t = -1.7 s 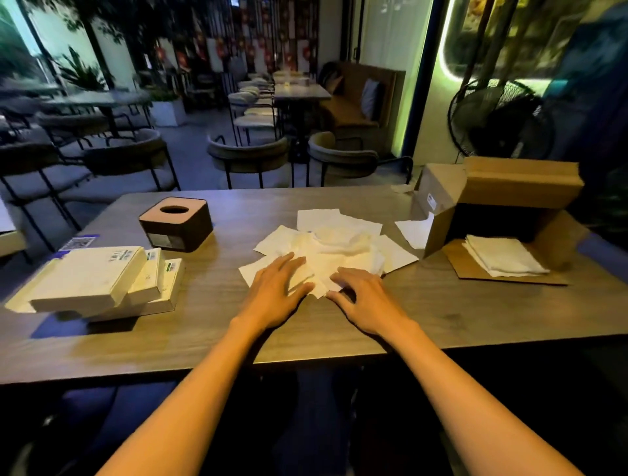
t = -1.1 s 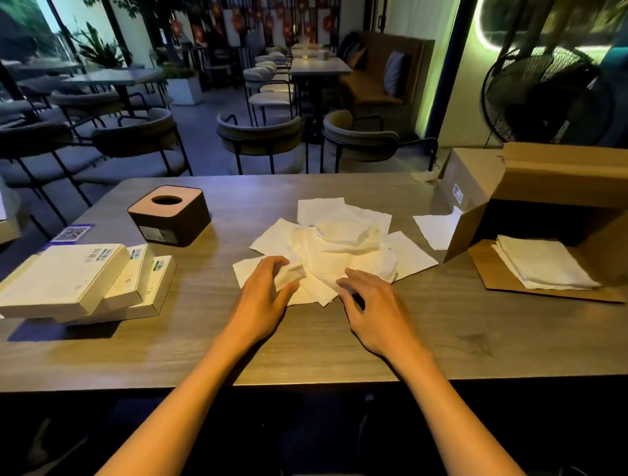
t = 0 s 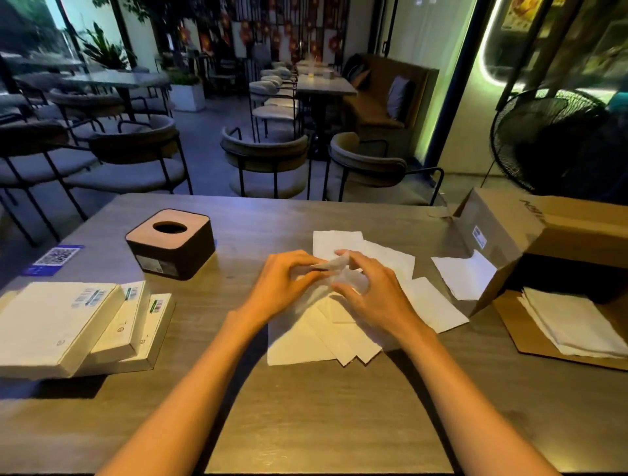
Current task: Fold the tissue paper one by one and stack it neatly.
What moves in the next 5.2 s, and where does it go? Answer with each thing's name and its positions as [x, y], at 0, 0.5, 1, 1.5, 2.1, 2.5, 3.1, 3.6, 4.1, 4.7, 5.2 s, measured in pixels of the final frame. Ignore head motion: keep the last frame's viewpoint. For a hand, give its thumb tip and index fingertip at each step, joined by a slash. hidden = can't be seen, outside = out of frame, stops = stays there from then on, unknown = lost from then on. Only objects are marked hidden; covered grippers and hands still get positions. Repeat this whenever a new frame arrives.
white tissue sheet: [464, 276] [464, 276] [464, 276] [464, 276] [353, 264] [353, 266] [362, 260] [351, 248] [333, 250] [333, 250] hidden
white tissue sheet: [435, 305] [435, 305] [435, 305] [435, 305] [435, 305] [435, 305] [435, 305] [386, 321] [360, 250] [366, 242] [359, 258]
creased white tissue: [336, 267] [339, 262] [327, 274] [324, 306] [316, 311] [300, 326] [314, 316] stops
loose pile of white tissues: [324, 329] [324, 329] [324, 329] [306, 361] [295, 363] [290, 375] [317, 352] stops
left hand: [326, 273]/[329, 263] [326, 267]/[328, 258] [311, 270]/[305, 251] [295, 284]/[309, 282] [331, 288]/[333, 277] [301, 290]/[309, 287] [352, 263]/[351, 248] [338, 259]/[344, 257] [341, 265]/[336, 241] [332, 245]/[331, 231] [346, 268]/[341, 250]
right hand: [331, 282]/[334, 257] [362, 254]/[358, 255] [346, 283]/[356, 267] [368, 256]/[382, 249] [332, 296]/[320, 279] [355, 279]/[359, 282] [383, 245]/[384, 249] [386, 291]/[397, 298] [377, 238]/[389, 243] [375, 231]/[375, 225] [369, 248]/[369, 249]

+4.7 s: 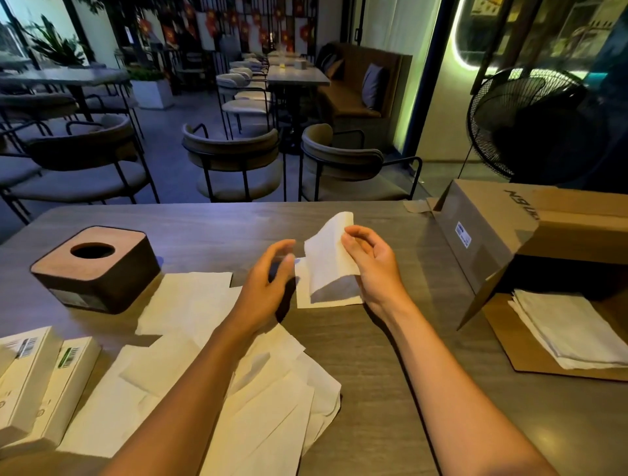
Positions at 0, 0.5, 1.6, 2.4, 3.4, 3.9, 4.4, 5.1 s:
white tissue sheet: [331, 255] [323, 275] [326, 279] [320, 300] stops
creased white tissue: [267, 355] [267, 355] [267, 355] [239, 367] [313, 256] [315, 269] [313, 261] [315, 256]
left hand: [294, 258]/[294, 241] [313, 282]/[307, 260] [318, 284]/[317, 270] [216, 231]/[241, 234] [302, 266]/[296, 248] [287, 252]/[297, 258] [279, 252]/[286, 245] [268, 242]/[292, 248]
right hand: [344, 237]/[344, 231] [339, 256]/[340, 257] [348, 261]/[351, 254] [230, 336]/[265, 343] [345, 241]/[347, 242] [341, 240]/[338, 256] [345, 234]/[334, 244] [341, 235]/[339, 234]

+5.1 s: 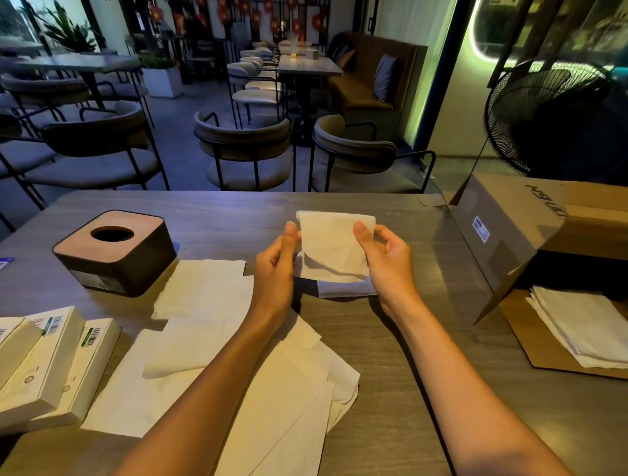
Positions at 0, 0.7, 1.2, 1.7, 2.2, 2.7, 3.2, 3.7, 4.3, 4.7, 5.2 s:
creased white tissue: [334, 245] [338, 241] [329, 246] [343, 242] [347, 243] [360, 261] [365, 260] [360, 286] stops
white tissue sheet: [240, 292] [240, 292] [240, 292] [240, 292] [240, 292] [240, 292] [240, 292] [240, 292] [215, 315] [210, 267] [321, 243]
left hand: [288, 230]/[310, 237] [324, 244]/[318, 250] [311, 246]/[312, 241] [321, 250]/[321, 257] [319, 247]/[321, 251] [327, 252]/[306, 234] [347, 267]/[346, 245] [338, 266]/[336, 238] [241, 276]/[243, 268] [236, 242]/[222, 199] [305, 235]/[303, 227]
right hand: [360, 226]/[357, 225] [363, 226]/[365, 231] [345, 241]/[361, 219] [352, 233]/[369, 215] [362, 232]/[369, 217] [362, 251]/[374, 231] [359, 261]/[363, 241] [362, 250]/[365, 229] [252, 281]/[261, 263] [287, 248]/[283, 247] [360, 226]/[355, 238]

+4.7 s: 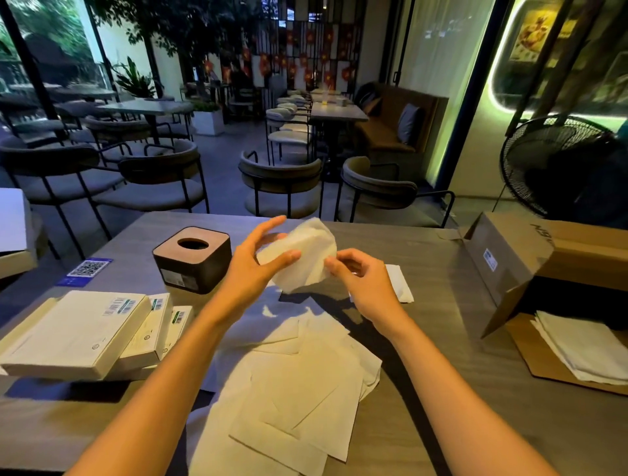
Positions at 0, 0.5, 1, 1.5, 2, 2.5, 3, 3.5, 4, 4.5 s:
white tissue sheet: [299, 255] [358, 252] [381, 271] [379, 274] [389, 279] [389, 279] [389, 279] hidden hidden hidden
white tissue sheet: [237, 297] [237, 297] [237, 297] [237, 297] [260, 292] [314, 268] [379, 260] [383, 278] stops
white tissue sheet: [267, 332] [267, 332] [267, 332] [267, 332] [267, 332] [267, 332] [267, 332] [267, 332] [292, 314] [294, 306]
left hand: [295, 251]/[286, 220] [341, 252]/[339, 246] [361, 268]/[352, 251] [379, 288]/[379, 268] [267, 279]/[255, 270] [311, 246]/[307, 242] [363, 256]/[354, 242] [378, 270]/[376, 249] [307, 279]/[301, 274] [308, 270]/[307, 269]
right hand: [330, 259]/[326, 259] [385, 247]/[381, 257] [397, 282]/[402, 291] [385, 284]/[384, 268] [340, 270]/[338, 248] [319, 257]/[317, 254] [393, 253]/[394, 250] [384, 269]/[381, 255] [338, 277]/[336, 275] [302, 286]/[304, 283]

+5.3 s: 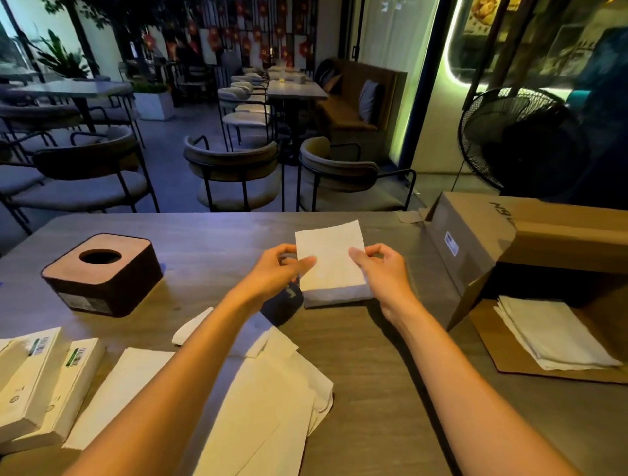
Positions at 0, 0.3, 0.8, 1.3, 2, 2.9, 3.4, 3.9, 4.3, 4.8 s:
white tissue sheet: [331, 255] [328, 266] [330, 276] [321, 280] [326, 292] hidden hidden hidden hidden hidden
white tissue sheet: [194, 327] [194, 327] [194, 327] [194, 327] [209, 341] [333, 279] [333, 285] [310, 358] [310, 358] hidden
white tissue sheet: hidden hidden hidden hidden hidden [243, 351] [243, 351] [232, 343] [246, 281] [332, 269]
left hand: [313, 255]/[308, 252] [307, 260]/[305, 255] [313, 269]/[294, 241] [317, 284]/[314, 266] [209, 290]/[209, 286] [308, 264]/[304, 255] [317, 282]/[311, 258] [229, 330]/[214, 334] [243, 279]/[236, 277] [324, 279]/[307, 259]
right hand: [352, 250]/[355, 255] [345, 258]/[350, 263] [349, 264]/[362, 251] [336, 269]/[344, 242] [230, 314]/[239, 292] [353, 261]/[353, 268] [353, 267]/[354, 258] [252, 323]/[276, 332] [280, 264]/[283, 266] [347, 259]/[352, 261]

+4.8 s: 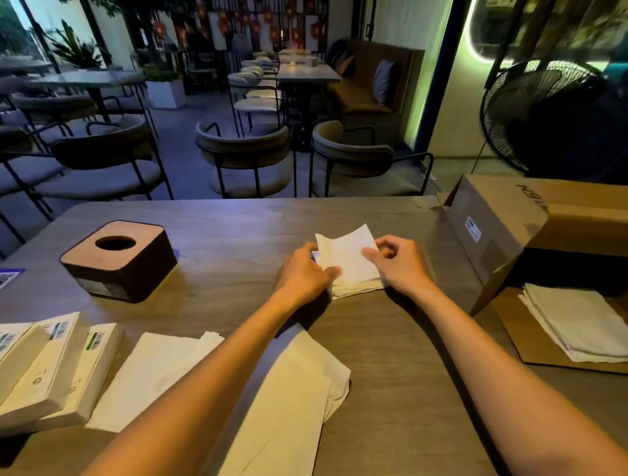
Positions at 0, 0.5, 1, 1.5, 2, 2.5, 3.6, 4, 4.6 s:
white tissue sheet: [347, 256] [346, 268] [347, 290] [347, 290] [347, 290] hidden hidden hidden hidden
white tissue sheet: [292, 337] [292, 337] [256, 333] [277, 276] [346, 250] [350, 265] [369, 284] stops
white tissue sheet: hidden hidden hidden [302, 323] [302, 323] [302, 323] [275, 281] [280, 248] [307, 265]
left hand: [339, 266]/[321, 247] [326, 275]/[311, 256] [255, 343]/[241, 337] [260, 281]/[261, 281] [323, 246]/[320, 246] [322, 253]/[315, 247] [262, 266]/[262, 277] [243, 237]/[252, 226] [252, 268]/[266, 263]
right hand: [362, 246]/[367, 248] [359, 248]/[371, 235] [249, 353]/[264, 339] [296, 263]/[297, 282] [368, 231]/[370, 233] [367, 240]/[384, 227] [303, 264]/[306, 267] [310, 252]/[306, 250] [335, 248]/[329, 253]

